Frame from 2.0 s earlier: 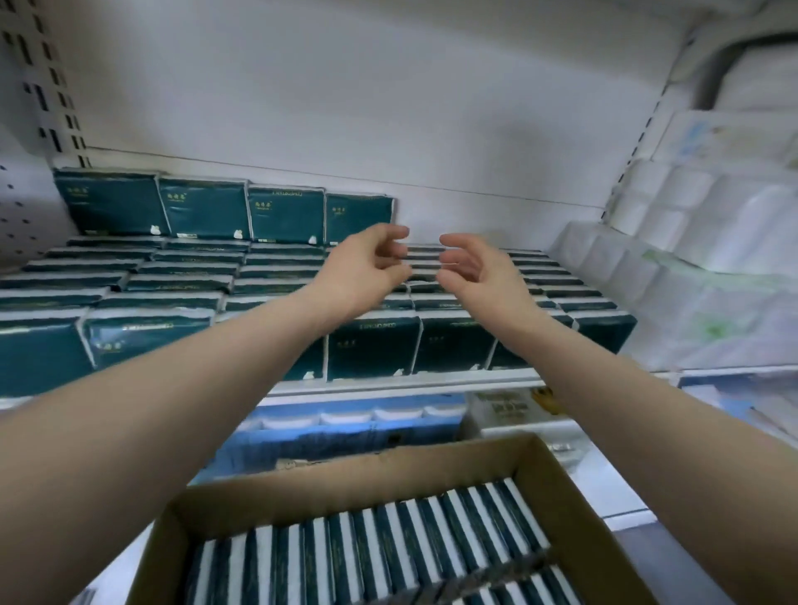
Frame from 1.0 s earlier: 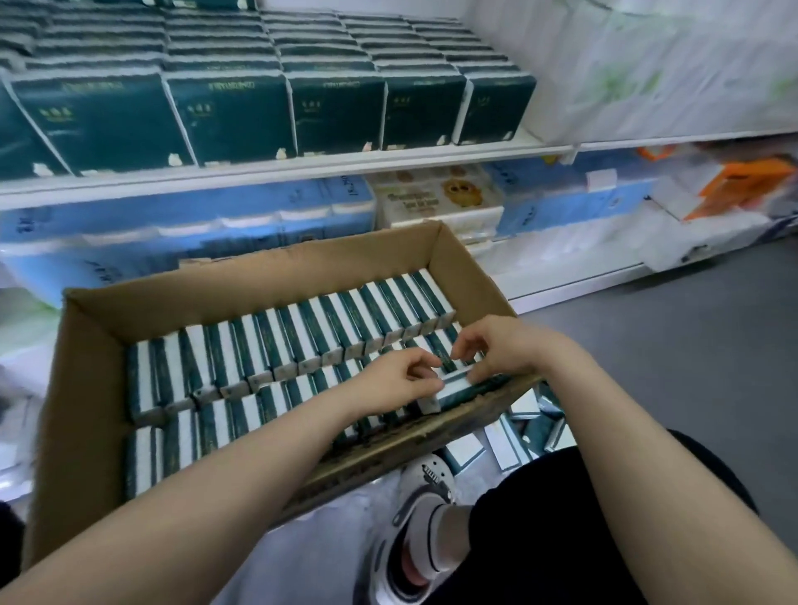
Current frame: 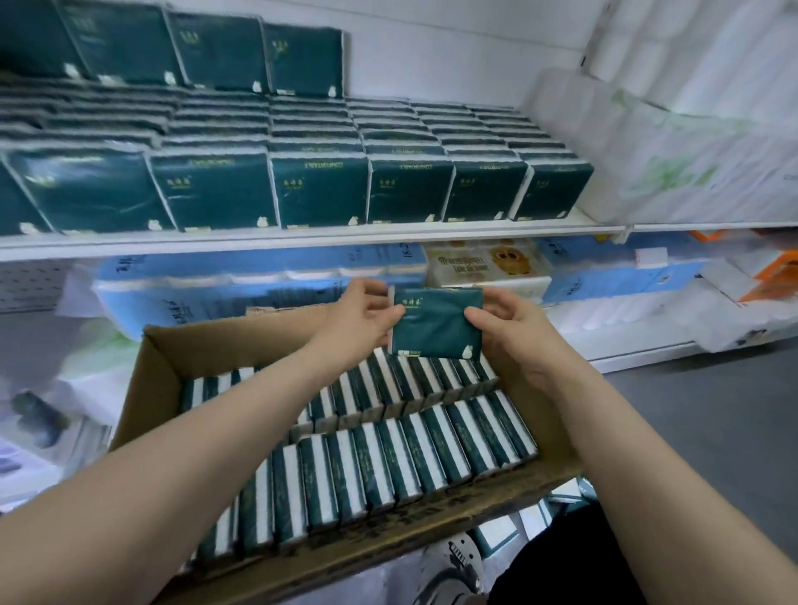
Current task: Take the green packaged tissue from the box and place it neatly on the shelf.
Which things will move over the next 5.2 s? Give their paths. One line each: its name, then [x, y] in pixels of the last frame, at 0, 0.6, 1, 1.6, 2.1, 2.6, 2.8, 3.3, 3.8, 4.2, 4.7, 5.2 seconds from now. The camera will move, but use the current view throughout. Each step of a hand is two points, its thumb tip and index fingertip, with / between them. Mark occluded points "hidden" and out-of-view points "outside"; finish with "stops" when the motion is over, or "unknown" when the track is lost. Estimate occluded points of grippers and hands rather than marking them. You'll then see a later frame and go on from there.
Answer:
green tissue pack: [436, 323] [431, 113] [406, 60] [386, 62] [383, 65] stops
green tissue pack: hidden hidden hidden hidden hidden hidden hidden [345, 459] [345, 459] [345, 459] [331, 467] [279, 404]
left hand: [402, 304]/[389, 289] [384, 109]/[378, 83] [366, 62]/[363, 32] [364, 79]/[369, 59] [367, 82]/[352, 48] [403, 88]/[409, 53] [400, 150]/[410, 116] [333, 374]/[343, 348] [347, 435]/[359, 411] [330, 442]/[346, 405] [327, 451]/[342, 410] [340, 404]/[345, 382]
right hand: [469, 312]/[468, 293] [465, 109]/[464, 89] [426, 57]/[440, 36] [405, 58]/[413, 35] [416, 74]/[420, 50] [434, 102]/[435, 73] [431, 163]/[433, 134] [374, 370]/[368, 351] [374, 415]/[368, 413] [383, 416]/[370, 402] [377, 426]/[369, 426] [375, 350]/[371, 358]

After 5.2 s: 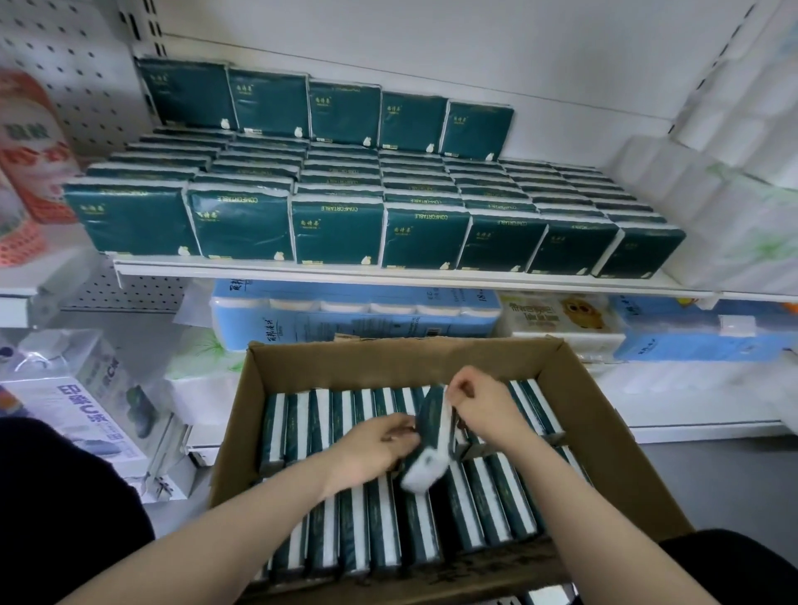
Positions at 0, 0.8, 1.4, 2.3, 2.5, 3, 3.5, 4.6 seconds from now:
green tissue pack: [430, 439] [456, 393] [492, 276] [564, 127] [557, 133] [534, 138] [542, 134] [533, 135]
left hand: [419, 438]/[421, 416] [437, 398]/[434, 355] [453, 270]/[452, 225] [516, 136]/[527, 110] [519, 140]/[522, 115] [514, 153]/[514, 129] [523, 144]/[525, 111] [423, 425]/[435, 405]
right hand: [452, 389]/[449, 397] [457, 379]/[469, 350] [510, 295]/[507, 278] [584, 130]/[606, 105] [575, 131]/[596, 113] [560, 141]/[575, 117] [572, 146]/[579, 114] [452, 428]/[450, 405]

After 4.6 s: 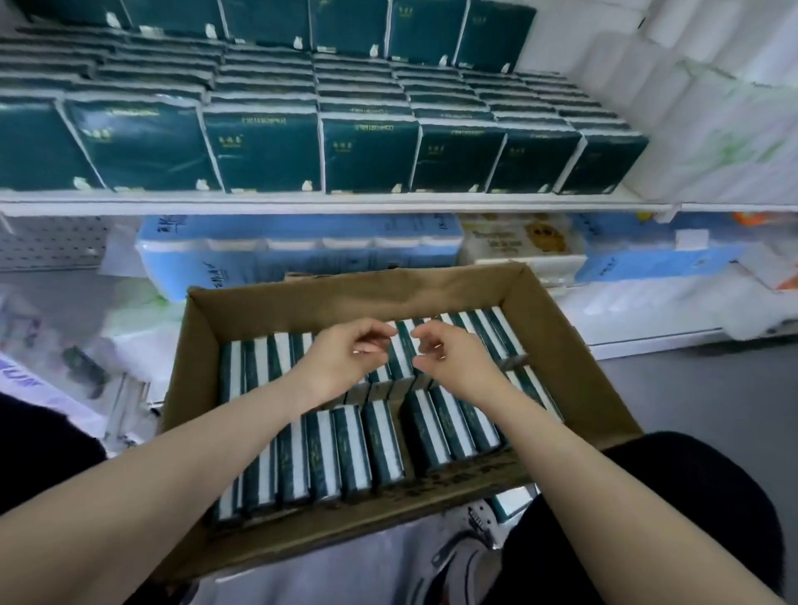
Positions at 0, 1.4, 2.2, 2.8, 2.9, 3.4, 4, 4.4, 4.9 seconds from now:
green tissue pack: [425, 430] [397, 355] [517, 142] [570, 55] [570, 57] [548, 55] [546, 56] [550, 50] [550, 50]
left hand: [383, 358]/[395, 337] [369, 349]/[368, 327] [482, 133]/[469, 105] [549, 38]/[547, 17] [548, 45]/[550, 21] [540, 55]/[549, 31] [545, 47]/[546, 17] [531, 69]/[538, 37] [417, 258]/[430, 230]
right hand: [414, 359]/[412, 337] [406, 332]/[408, 319] [560, 126]/[566, 124] [611, 26]/[642, 0] [614, 25]/outside [579, 41]/[593, 13] [580, 43]/outside [561, 75]/[559, 41] [456, 275]/[448, 245]

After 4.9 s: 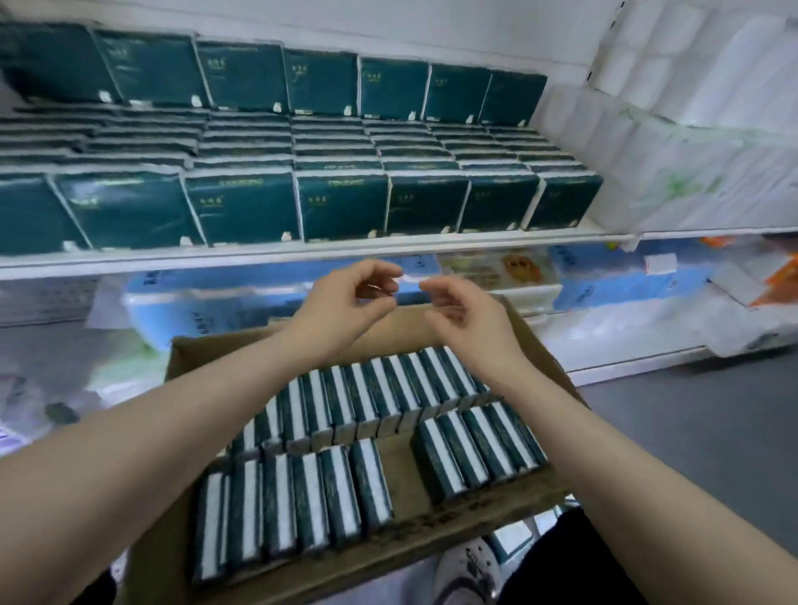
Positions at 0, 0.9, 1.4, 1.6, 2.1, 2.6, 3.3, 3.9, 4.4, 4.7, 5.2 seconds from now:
green tissue pack: [370, 484] [372, 484] [378, 429] [369, 392] [321, 279] [172, 91] [64, 62] [84, 84] [59, 67] [54, 73] [54, 73]
left hand: [391, 301]/[401, 274] [348, 453]/[357, 425] [356, 426]/[356, 390] [340, 393]/[342, 367] [275, 289]/[264, 254] [100, 94]/[72, 62] outside [9, 77]/[11, 63] [38, 51]/outside [115, 90]/[103, 44] [267, 325]/[270, 292]
right hand: [430, 314]/[421, 286] [368, 493]/[383, 457] [401, 418]/[376, 400] [386, 380]/[388, 364] [351, 282]/[359, 268] [181, 79]/[184, 54] [86, 45]/[68, 3] [104, 77]/[71, 31] [115, 50]/outside [166, 92]/[154, 41] [308, 336]/[295, 312]

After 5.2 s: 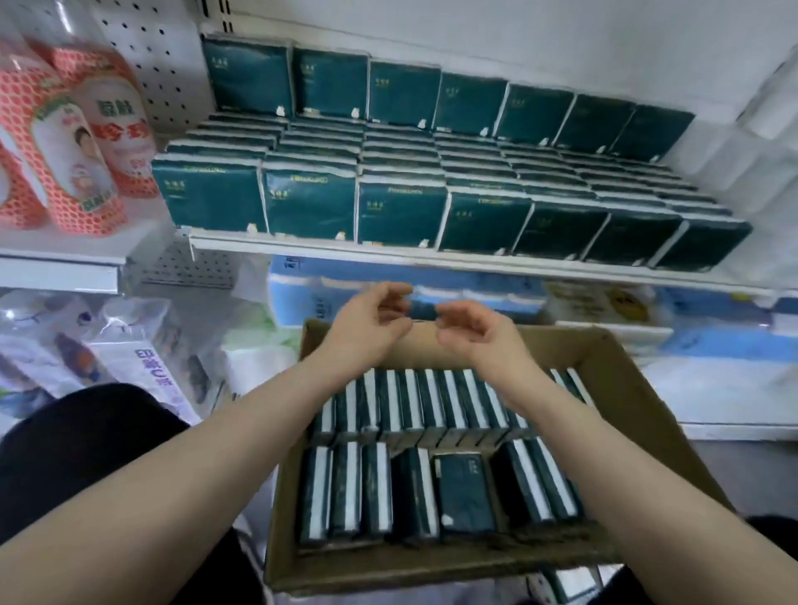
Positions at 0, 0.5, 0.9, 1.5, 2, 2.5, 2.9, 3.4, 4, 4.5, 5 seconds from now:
green tissue pack: [415, 492] [415, 492] [417, 495] [442, 415] [431, 281] [368, 91] [332, 78] [328, 87] stops
left hand: [407, 322]/[412, 293] [414, 444]/[428, 423] [398, 461]/[420, 432] [413, 408]/[418, 379] [394, 281]/[386, 254] [320, 102]/[323, 64] [305, 90]/[290, 56] [315, 97]/[296, 68] [330, 99]/[318, 68] [406, 165]/[410, 132] [453, 369]/[459, 344]
right hand: [438, 339]/[433, 314] [419, 480]/[439, 465] [413, 512]/[436, 471] [466, 407]/[456, 389] [471, 280]/[466, 275] [404, 85]/[410, 76] [364, 66]/[383, 38] [359, 89]/[354, 58] [394, 96]/[385, 52] [443, 169]/[439, 134] [487, 377]/[481, 361]

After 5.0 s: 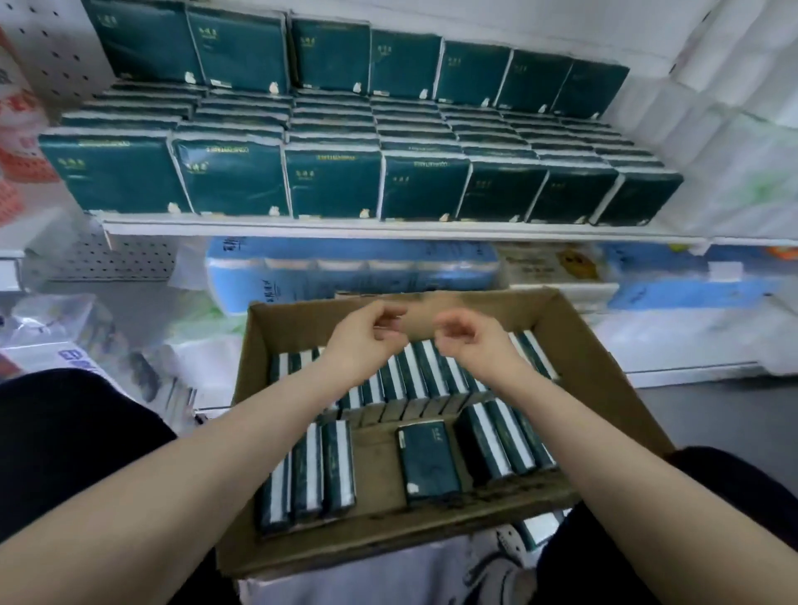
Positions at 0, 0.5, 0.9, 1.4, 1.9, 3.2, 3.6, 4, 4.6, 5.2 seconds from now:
green tissue pack: [428, 460] [431, 459] [418, 452] [425, 407] [400, 289] [337, 57] [334, 59] stops
left hand: [402, 339]/[407, 314] [417, 450]/[411, 421] [410, 445]/[397, 409] [407, 396]/[403, 387] [362, 292]/[368, 282] [307, 69]/[285, 26] [317, 79]/[305, 60] [324, 67]/[308, 37] [369, 109]/[360, 69] [365, 355]/[365, 323]
right hand: [438, 345]/[430, 329] [438, 437]/[450, 425] [427, 446]/[431, 439] [430, 397]/[427, 371] [428, 299]/[434, 278] [370, 59]/[372, 21] [365, 71]/[365, 25] [381, 67]/[385, 8] [404, 118]/[405, 69] [399, 351]/[397, 321]

